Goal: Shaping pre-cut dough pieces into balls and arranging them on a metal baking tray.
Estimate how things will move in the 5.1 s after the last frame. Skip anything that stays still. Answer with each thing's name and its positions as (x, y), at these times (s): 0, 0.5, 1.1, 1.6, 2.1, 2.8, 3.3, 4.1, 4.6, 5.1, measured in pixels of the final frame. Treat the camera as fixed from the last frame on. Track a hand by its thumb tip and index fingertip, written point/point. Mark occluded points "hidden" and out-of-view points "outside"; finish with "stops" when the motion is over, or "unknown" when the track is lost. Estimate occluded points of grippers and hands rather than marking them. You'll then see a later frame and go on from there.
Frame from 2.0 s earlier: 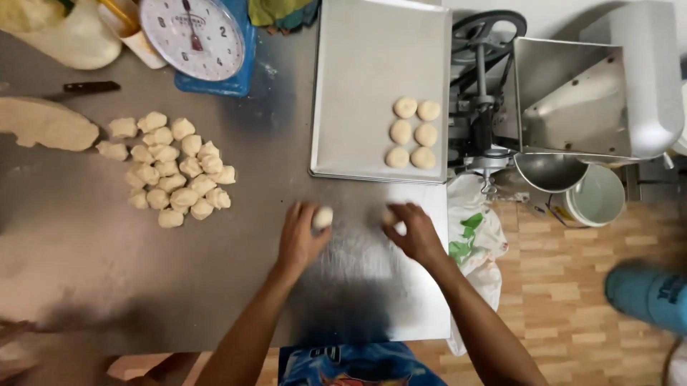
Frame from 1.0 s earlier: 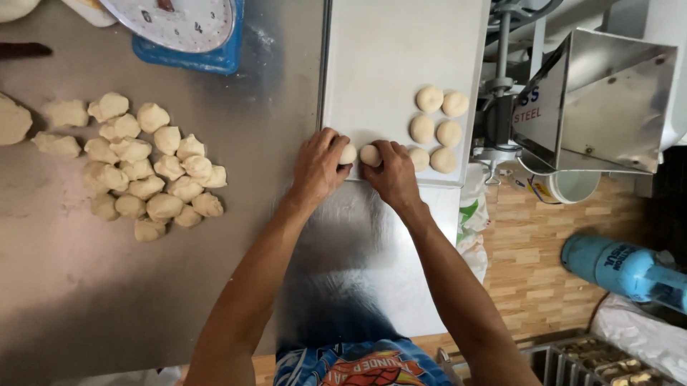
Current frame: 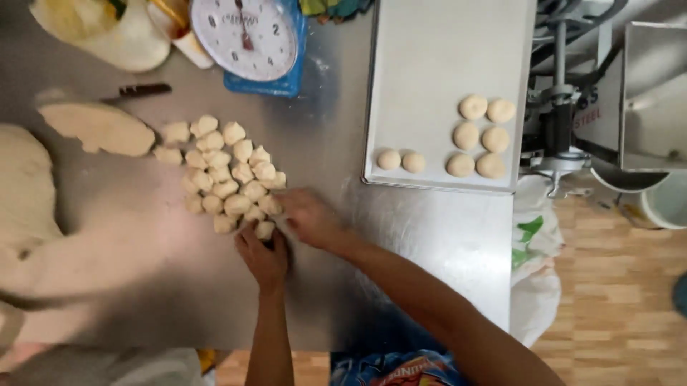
dough ball: (264, 229) (301, 294) (339, 286) (368, 280) (368, 280) (368, 280) (367, 283) (343, 291) hidden hidden
dough ball: hidden (386, 274) (422, 277) (449, 279) (449, 279) (449, 279) (447, 287) hidden hidden hidden
left hand: (276, 230)/(254, 221) (309, 300)/(293, 300) (399, 278)/(389, 276) (395, 192)/(388, 158) (403, 170)/(402, 149) (404, 186)/(409, 155) (373, 292)/(377, 279) (357, 286)/(352, 277) (387, 285)/(387, 282) (396, 280)/(398, 263)
right hand: (288, 218)/(280, 200) (385, 288)/(378, 263) (429, 268)/(438, 261) (421, 187)/(433, 153) (414, 171)/(421, 151) (425, 171)/(426, 151) (447, 300)/(445, 289) (457, 296)/(451, 286) (424, 308)/(422, 293) (424, 287)/(424, 282)

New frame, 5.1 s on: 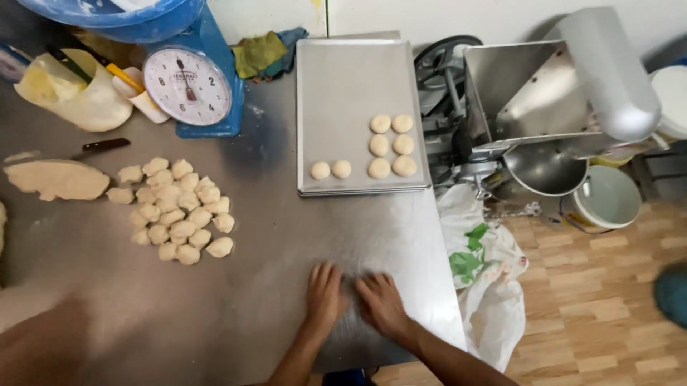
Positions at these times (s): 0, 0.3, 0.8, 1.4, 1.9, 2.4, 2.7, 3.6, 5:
dough ball: hidden hidden hidden (305, 169) (324, 149) stops
dough ball: hidden hidden hidden (366, 161) (342, 144) (335, 143) (336, 147) (342, 151) (342, 151)
dough ball: hidden hidden hidden hidden hidden hidden hidden (214, 193) (284, 261)
dough ball: hidden hidden hidden hidden (234, 180) (234, 180) (234, 180) (263, 205) (402, 270)
left hand: (338, 286)/(337, 268) (323, 263)/(319, 264) (332, 272)/(322, 263) (310, 177)/(303, 159) (326, 153)/(324, 136) (321, 154)/(323, 137) (318, 155)/(322, 142) (225, 195)/(214, 191) (319, 155)/(314, 133)
right hand: (364, 285)/(361, 278) (380, 256)/(374, 248) (382, 265)/(381, 248) (357, 168)/(359, 148) (335, 152)/(341, 137) (344, 145)/(337, 129) (337, 154)/(332, 139) (266, 211)/(261, 200) (342, 150)/(334, 131)

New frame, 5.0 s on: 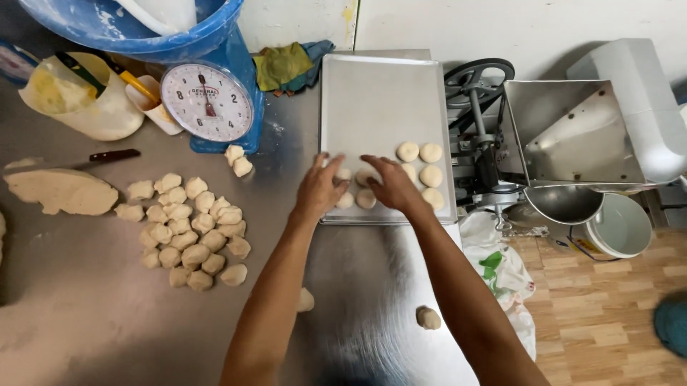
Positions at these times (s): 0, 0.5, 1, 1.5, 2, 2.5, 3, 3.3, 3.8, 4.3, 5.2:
dough ball: (304, 300) (297, 317) (297, 319) (298, 321) (299, 323) (311, 326) hidden hidden hidden (324, 313) (346, 155)
dough ball: (428, 317) hidden hidden hidden hidden hidden hidden hidden hidden (442, 310) (367, 154)
left hand: (345, 187)/(341, 163) (304, 318)/(303, 308) (348, 290)/(340, 286) (331, 276)/(323, 271) (310, 318)/(302, 313) (319, 320)/(315, 318) (333, 323)/(331, 305) (331, 297)/(326, 294) (337, 300)/(329, 299) (332, 318)/(324, 301) (350, 164)/(347, 142)
right hand: (370, 183)/(362, 161) (421, 327)/(420, 323) (386, 293)/(384, 283) (401, 270)/(404, 265) (432, 306)/(432, 298) (434, 306)/(433, 302) (416, 310)/(419, 309) (431, 283)/(438, 281) (439, 298)/(440, 298) (438, 319)/(437, 302) (359, 159)/(364, 139)

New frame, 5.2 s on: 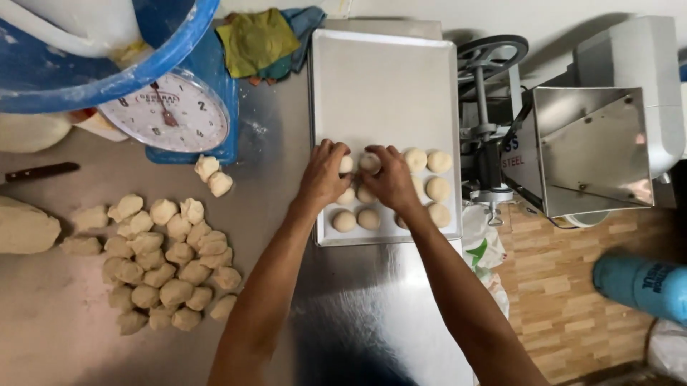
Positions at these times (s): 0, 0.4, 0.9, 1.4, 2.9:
left hand: (351, 179)/(347, 153) (349, 177)/(350, 157) (310, 181)/(305, 161) (219, 181)/(189, 157) (331, 333)/(321, 327)
right hand: (362, 174)/(368, 150) (366, 174)/(370, 153) (409, 182)/(405, 159) (341, 307)/(335, 309) (396, 332)/(404, 319)

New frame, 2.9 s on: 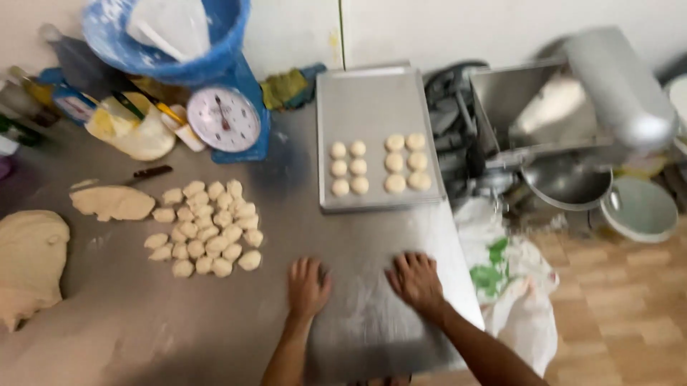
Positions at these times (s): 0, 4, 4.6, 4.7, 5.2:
dough ball: hidden hidden (337, 272) (337, 276) (317, 97)
dough ball: hidden hidden (430, 253) (430, 258) (379, 91)
left hand: (329, 273)/(321, 269) (340, 256)/(336, 257) (348, 278)/(333, 261) (344, 282)/(334, 267) (323, 105)/(312, 90)
right hand: (387, 272)/(395, 263) (420, 250)/(420, 243) (423, 260)/(423, 239) (427, 266)/(425, 248) (373, 97)/(379, 81)

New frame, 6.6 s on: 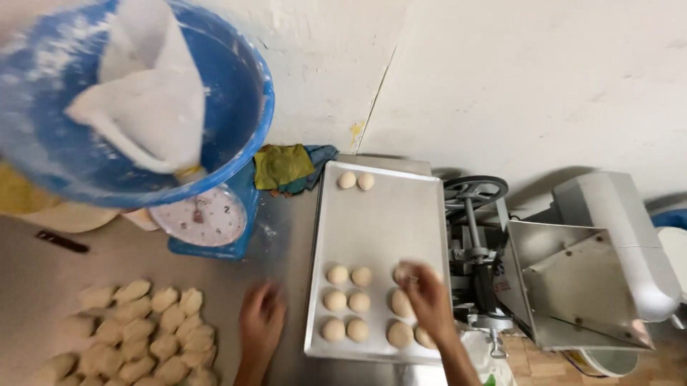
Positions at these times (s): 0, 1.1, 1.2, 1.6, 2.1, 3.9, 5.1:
left hand: (280, 302)/(277, 285) outside outside/(147, 380) outside outside outside outside
right hand: (402, 279)/(402, 272) outside outside outside outside outside outside/(402, 381)

